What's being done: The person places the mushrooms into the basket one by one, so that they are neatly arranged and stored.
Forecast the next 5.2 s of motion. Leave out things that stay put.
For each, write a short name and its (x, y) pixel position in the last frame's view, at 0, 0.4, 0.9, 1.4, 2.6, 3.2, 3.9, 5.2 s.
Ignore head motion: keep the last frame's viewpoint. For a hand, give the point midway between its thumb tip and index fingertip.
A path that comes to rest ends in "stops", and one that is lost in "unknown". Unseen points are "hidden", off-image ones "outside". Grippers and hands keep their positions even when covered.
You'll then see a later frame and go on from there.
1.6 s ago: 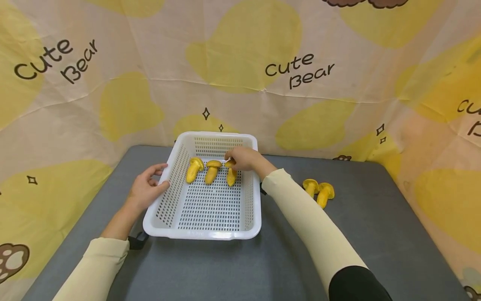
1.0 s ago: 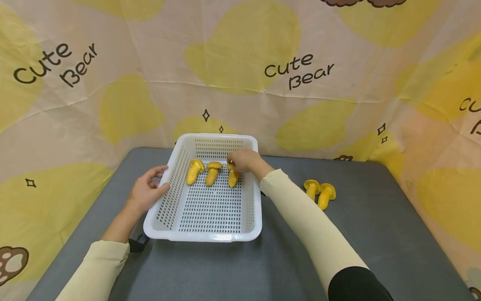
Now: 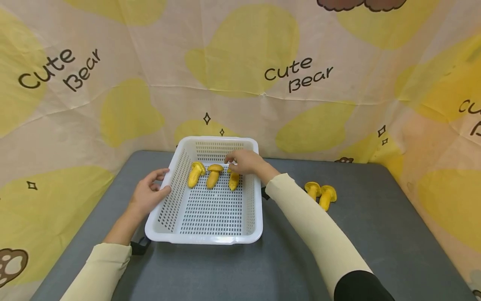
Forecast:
yellow mushroom: hidden hidden (320, 232) (320, 232) (320, 232) (321, 233) (319, 232) (302, 213)
right hand: (225, 165) (224, 165) (241, 164) (264, 171) (307, 211) (306, 223) (304, 225) (292, 204)

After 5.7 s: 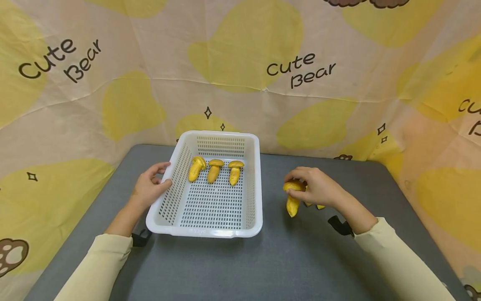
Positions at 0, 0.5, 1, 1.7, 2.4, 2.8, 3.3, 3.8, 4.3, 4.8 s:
yellow mushroom: (293, 198) (283, 190) (269, 185) (244, 180) (214, 174) (201, 173) (189, 178) (188, 184) (189, 196) (190, 201)
right hand: (284, 189) (274, 181) (260, 175) (234, 169) (205, 163) (192, 162) (181, 168) (180, 175) (181, 187) (182, 190)

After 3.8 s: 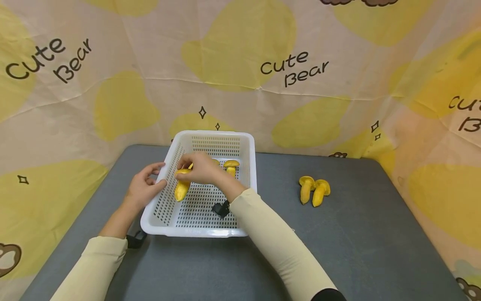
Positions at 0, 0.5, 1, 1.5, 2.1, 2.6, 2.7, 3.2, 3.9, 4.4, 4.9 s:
yellow mushroom: (183, 184) (184, 197) (185, 201) stops
right hand: (174, 175) (176, 187) (177, 190) (178, 191) (179, 193) (183, 186) (183, 185) (178, 172) (190, 161) (216, 159) (236, 157)

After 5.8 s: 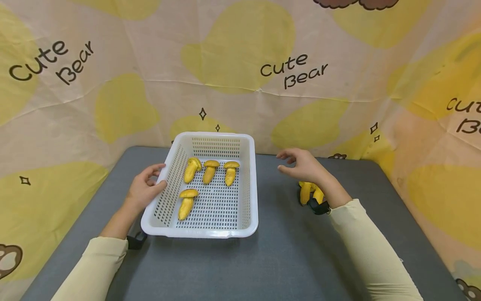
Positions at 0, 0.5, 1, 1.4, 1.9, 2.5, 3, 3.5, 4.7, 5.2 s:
yellow mushroom: (305, 192) (305, 192) (305, 192) (303, 192) (303, 190) (302, 188) (300, 185) (296, 181) (272, 171) (256, 169)
right hand: (275, 164) (290, 171) (296, 177) (297, 180) (297, 181) (297, 177) (295, 173) (290, 170) (266, 159) (247, 156)

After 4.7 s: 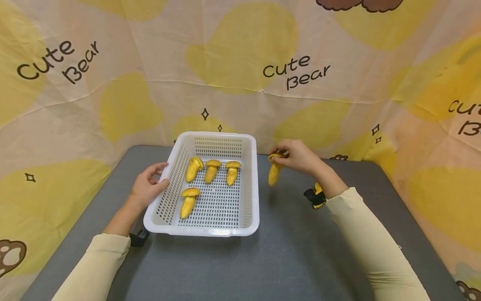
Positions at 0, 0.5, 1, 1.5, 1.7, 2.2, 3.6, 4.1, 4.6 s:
yellow mushroom: (274, 170) (257, 168) (231, 172) (209, 181) (204, 185) (197, 191) (208, 202) stops
right hand: (268, 159) (249, 156) (223, 159) (201, 167) (196, 171) (190, 178) (198, 190) (199, 193) (199, 194)

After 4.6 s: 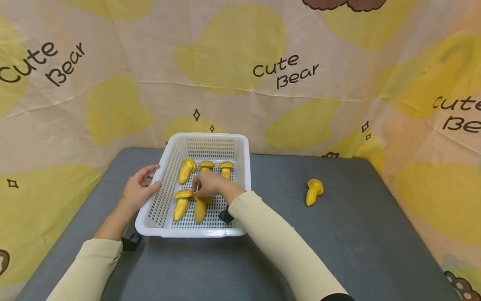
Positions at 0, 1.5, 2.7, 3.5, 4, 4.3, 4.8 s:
right hand: (192, 196) (178, 177) (234, 163) (280, 166) (302, 171) (307, 175) (309, 181)

